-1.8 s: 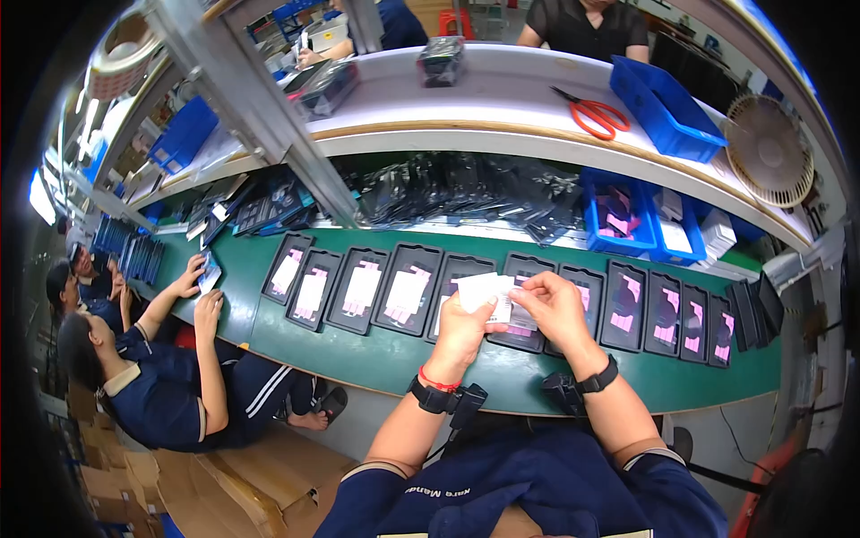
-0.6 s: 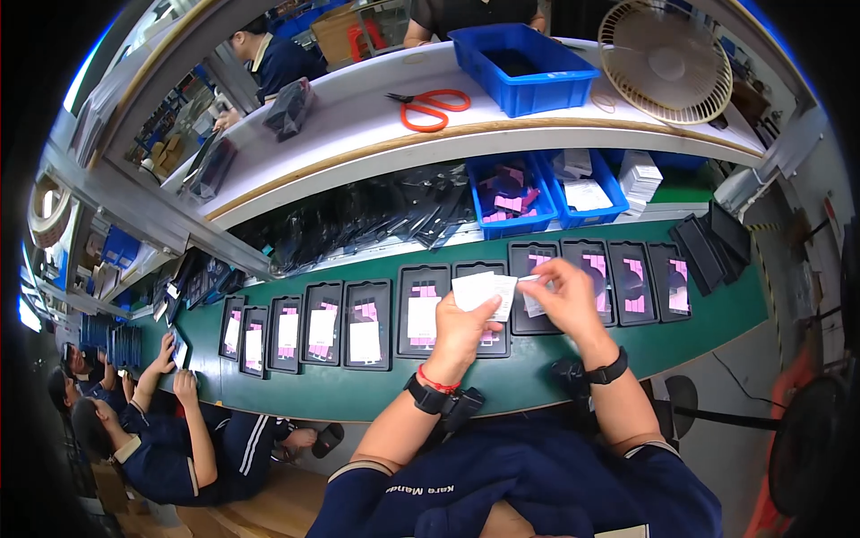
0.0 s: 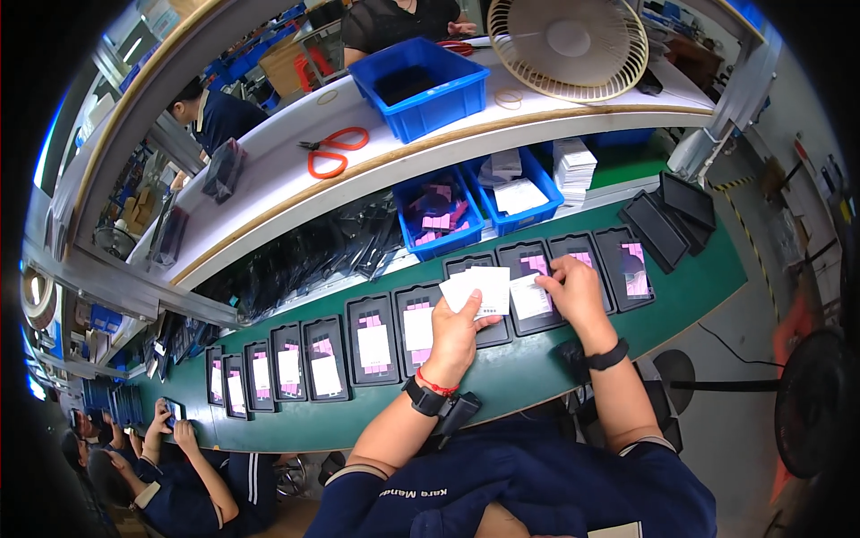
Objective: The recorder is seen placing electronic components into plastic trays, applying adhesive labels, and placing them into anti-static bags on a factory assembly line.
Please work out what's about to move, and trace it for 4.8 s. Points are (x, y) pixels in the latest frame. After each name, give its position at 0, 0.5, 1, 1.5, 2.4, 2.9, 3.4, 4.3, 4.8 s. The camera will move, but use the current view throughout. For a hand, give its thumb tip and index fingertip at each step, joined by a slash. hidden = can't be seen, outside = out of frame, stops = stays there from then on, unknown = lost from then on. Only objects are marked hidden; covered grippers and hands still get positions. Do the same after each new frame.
black plastic tray: (215, 375) (215, 375) (215, 375) (215, 375) (215, 375) (215, 375) (223, 391) (230, 406) hidden
stack of white cards: (476, 291) (522, 284) (480, 195) (501, 196) hidden hidden hidden hidden hidden
screen in anti-static bag: hidden hidden hidden hidden hidden (216, 369) (226, 385) (231, 405) hidden
screen in anti-static bag: hidden hidden hidden hidden hidden hidden hidden (257, 294) (246, 373)
left hand: (477, 292)/(478, 281) (527, 287)/(528, 276) (492, 197)/(468, 176) (487, 207)/(472, 174) (264, 312)/(256, 288) (228, 401)/(221, 383) (236, 412)/(233, 404) (273, 305)/(272, 282) (294, 403)/(276, 377)
right hand: (542, 276)/(552, 273) (570, 280)/(564, 280) (615, 271)/(617, 273) (615, 272)/(619, 256) (310, 308)/(310, 295) (275, 304)/(262, 294) (249, 397)/(235, 384) (280, 276)/(256, 252) (272, 295)/(263, 286)

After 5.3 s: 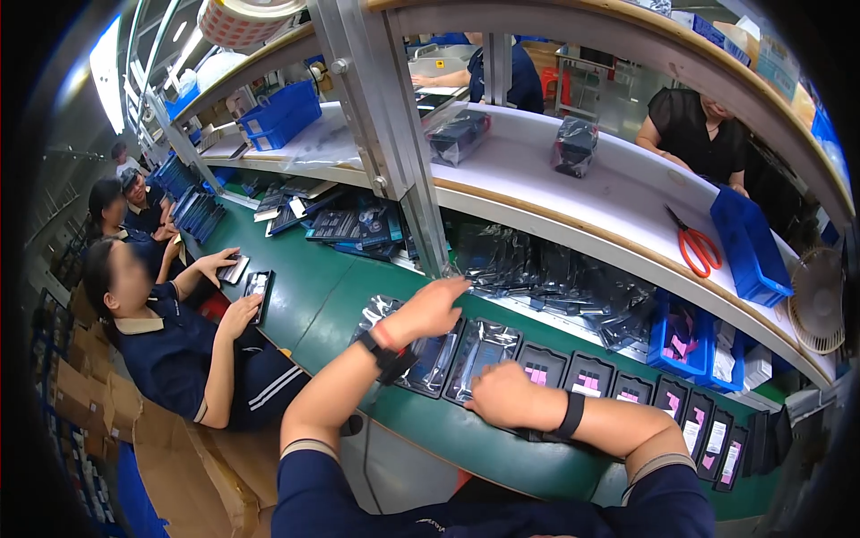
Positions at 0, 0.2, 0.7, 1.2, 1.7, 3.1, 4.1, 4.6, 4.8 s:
black plastic tray: (430, 356) (430, 356) (430, 356) (430, 356) (410, 343) hidden (344, 327) stops
black plastic tray: (482, 363) (480, 368) (480, 368) (480, 368) (438, 347) hidden (371, 334) stops
black plastic tray: (539, 377) (539, 377) (539, 377) (532, 389) (494, 364) hidden hidden hidden hidden
black plastic tray: (587, 383) (587, 383) (587, 383) (587, 383) (537, 378) hidden (473, 363) stops
black plastic tray: (731, 457) (731, 457) (731, 457) (731, 457) (731, 457) (654, 425) (689, 435) stops
screen in anti-static bag: (376, 320) (376, 320) (376, 320) (376, 320) (361, 328) hidden hidden hidden hidden
screen in anti-static bag: (430, 356) (430, 356) (430, 356) (430, 356) (407, 341) hidden (335, 328) stops
screen in anti-static bag: (482, 360) (479, 366) (479, 366) (479, 366) (436, 346) hidden (373, 334) stops
screen in anti-static bag: hidden hidden hidden (586, 338) (541, 372) hidden (474, 362) stops
screen in anti-static bag: hidden hidden hidden hidden hidden hidden hidden (503, 261) (578, 334)
left hand: (457, 317)/(469, 282) (479, 282)/(483, 241) (462, 281)/(466, 263) (532, 451)/(542, 403) (484, 427)/(502, 388) (466, 260)/(476, 250) (476, 313)/(475, 305) (459, 281)/(463, 274) (480, 272)/(491, 240)
right hand: (478, 401)/(486, 385) (501, 307)/(502, 291) (483, 283)/(479, 245) (592, 374)/(590, 345) (515, 430)/(529, 401) (664, 395)/(682, 379) (474, 275)/(472, 261) (503, 279)/(496, 267) (574, 372)/(569, 346)

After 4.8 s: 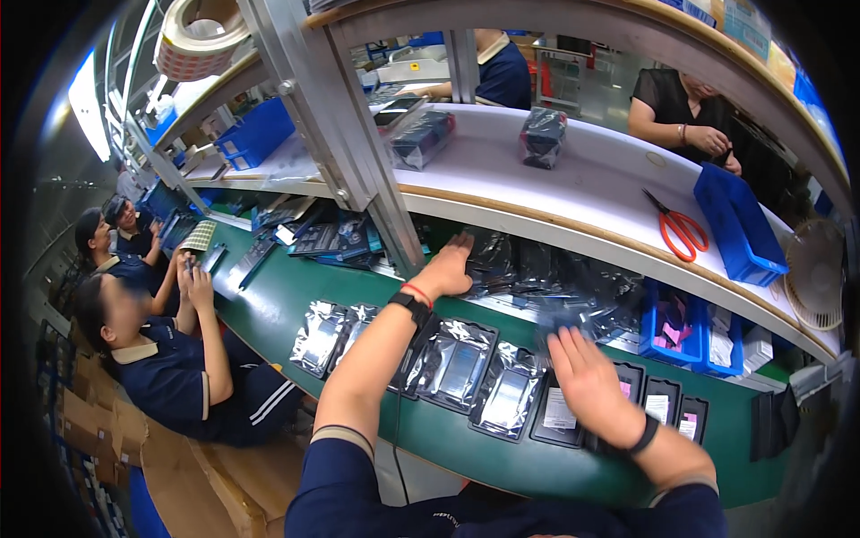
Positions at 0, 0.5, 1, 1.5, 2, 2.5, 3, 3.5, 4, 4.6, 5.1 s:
black plastic tray: (356, 343) (356, 343) (356, 343) (356, 343) (356, 343) (356, 343) (356, 343) (338, 344) hidden hidden hidden
black plastic tray: hidden hidden (413, 355) (413, 355) (413, 355) (413, 355) (413, 355) (389, 364) hidden hidden hidden
black plastic tray: (457, 366) (457, 366) (457, 366) (457, 366) (457, 366) (457, 366) (457, 366) (442, 382) hidden hidden (363, 372)
black plastic tray: (508, 391) (508, 391) (508, 391) (508, 391) (508, 391) (508, 391) (508, 391) (539, 437) (367, 355) stops
black plastic tray: (559, 408) (559, 408) (559, 408) (559, 408) (559, 408) (559, 408) (559, 408) (517, 402) (373, 340) stops
black plastic tray: (696, 419) (696, 419) (696, 419) (609, 399) (610, 407) (610, 407) (595, 399) (546, 393) (414, 347) stops
black plastic tray: (658, 408) (658, 408) (658, 408) (658, 408) (655, 418) (660, 423) (645, 415) (597, 410) (468, 370) stops
black plastic tray: (689, 422) (689, 422) (689, 422) (689, 422) (689, 422) (689, 422) (680, 439) (632, 417) (517, 389) stops
screen in anti-static bag: (360, 341) (360, 341) (360, 341) (360, 341) (360, 341) (360, 341) (360, 341) (338, 345) hidden hidden hidden
screen in anti-static bag: (457, 366) (457, 366) (457, 366) (457, 366) (457, 366) (457, 366) (457, 366) (428, 372) hidden hidden hidden
screen in anti-static bag: (564, 330) (563, 408) (572, 404) (572, 404) (572, 404) (572, 404) (572, 404) (531, 411) hidden hidden hidden
screen in anti-static bag: hidden hidden hidden hidden (491, 260) (565, 290) (688, 440) (636, 420) (517, 389) stops
left hand: (466, 272)/(475, 239) (469, 253)/(483, 234) (566, 358)/(579, 343) (606, 448)/(618, 414) (467, 281)/(477, 247) (540, 325)/(546, 311) (633, 464)/(645, 421) (573, 451)/(577, 416) (430, 369)/(429, 359) (639, 457)/(648, 439) (661, 464)/(666, 434)
right hand: (564, 369)/(558, 342) (562, 388)/(560, 373) (584, 361)/(585, 337) (643, 457)/(645, 438) (630, 472)/(639, 445) (661, 419)/(656, 412) (687, 439)/(705, 438) (623, 415)/(641, 406) (618, 383)/(633, 367) (736, 437)/(743, 441) (687, 439)/(695, 430)

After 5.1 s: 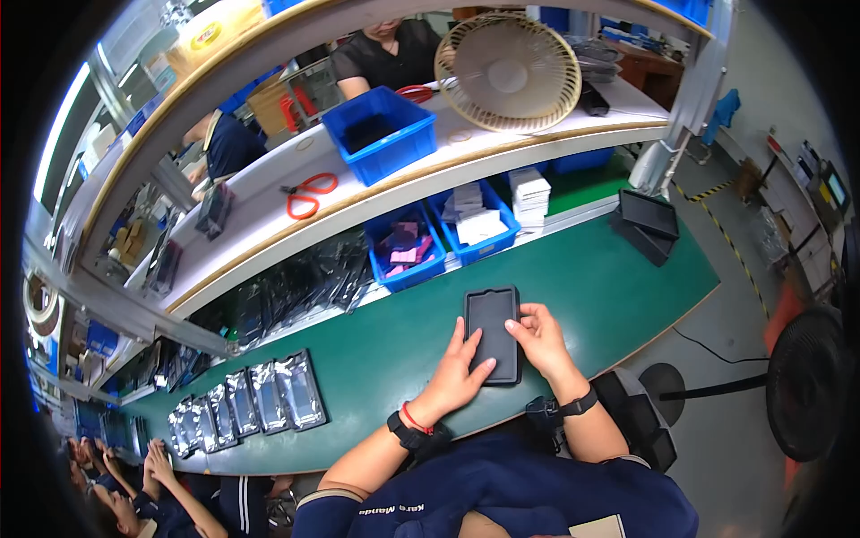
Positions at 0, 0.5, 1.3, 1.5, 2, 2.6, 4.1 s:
black plastic tray: (492, 335) (422, 373) (344, 380) stops
black plastic tray: hidden hidden hidden hidden (476, 340) (461, 340) (421, 353)
black plastic tray: hidden hidden hidden hidden hidden (588, 293) (552, 313)
left hand: (491, 365)/(480, 335) (438, 358)/(436, 371) (443, 343)/(427, 361) (472, 334)/(464, 354) (488, 327)/(480, 351) (510, 367)/(499, 333) (571, 372)/(584, 338)
right hand: (509, 325)/(520, 309) (437, 348)/(451, 352) (490, 319)/(493, 330) (477, 326)/(481, 337) (539, 298)/(549, 305) (624, 273)/(625, 287) (654, 227)/(668, 217)

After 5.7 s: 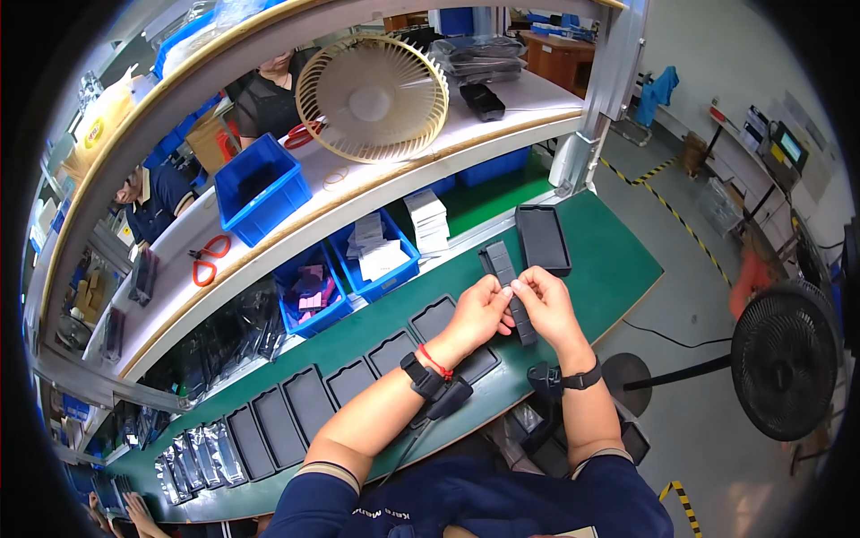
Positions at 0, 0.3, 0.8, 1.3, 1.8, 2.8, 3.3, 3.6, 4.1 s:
black plastic tray: (278, 426) (278, 426) (278, 426) (278, 426) (278, 426) (278, 426) (278, 426) (278, 426) (226, 446)
black plastic tray: (353, 386) (353, 386) (353, 386) (353, 386) (353, 386) (353, 386) (353, 386) (315, 431) (345, 393)
black plastic tray: (504, 291) (502, 308) (491, 324) (480, 321) stops
black plastic tray: hidden (562, 284) (560, 263) (566, 277) (529, 294) (519, 302) stops
black plastic tray: hidden hidden hidden hidden hidden (629, 275) (604, 264) (594, 273) (594, 273)
stack of pink adhesive films: hidden hidden hidden hidden hidden hidden (319, 283) (319, 283) (334, 275)
left hand: (509, 289)/(502, 300) (517, 291)/(510, 307) (511, 334)/(496, 336) (542, 282)/(539, 298) (547, 272)/(539, 291) (590, 331)/(589, 306) (524, 386)/(530, 343) (386, 443)/(367, 407) (332, 462)/(302, 437)
right hand: (516, 283)/(520, 289) (573, 274)/(569, 282) (575, 242)/(570, 250) (574, 264)/(573, 273) (598, 263)/(594, 271) (629, 277)/(641, 255) (609, 264)/(621, 241) (393, 278)/(393, 251) (321, 273)/(314, 250)

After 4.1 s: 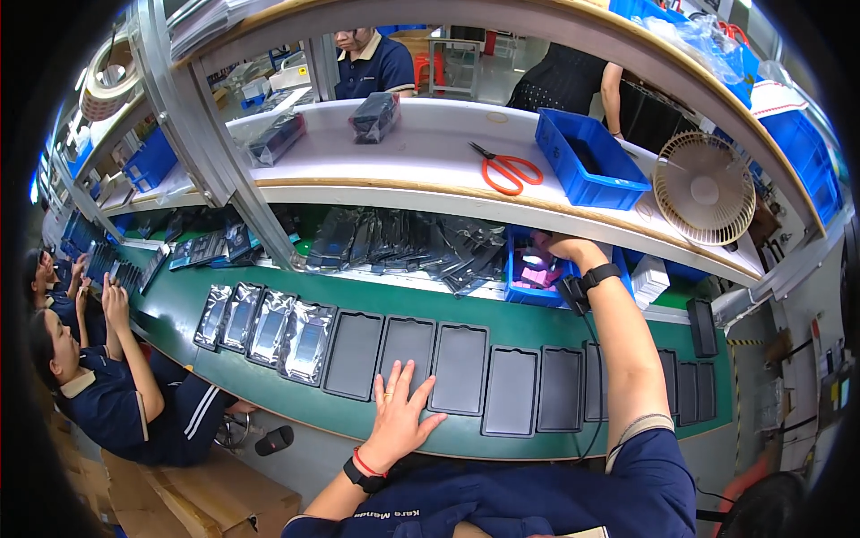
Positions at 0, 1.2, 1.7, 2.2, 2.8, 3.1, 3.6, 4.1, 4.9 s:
stack of pink adhesive films: (539, 262) (456, 353) (298, 379) (360, 363) (434, 358) (451, 357) (472, 353) (517, 357) (601, 370)
left hand: (443, 420)/(432, 382) (436, 343)/(468, 345) (311, 382)/(310, 372) (371, 368)/(368, 354) (450, 370)/(444, 353) (464, 362)/(463, 347) (487, 361)/(484, 347) (537, 370)/(533, 352) (608, 381)/(610, 371)
right hand: (529, 253)/(531, 228) (453, 330)/(443, 312) (360, 325)/(358, 300) (421, 334)/(419, 307) (467, 359)/(476, 341) (514, 360)/(521, 345) (567, 352)/(576, 341) (549, 363)/(552, 368) (644, 370)/(652, 371)

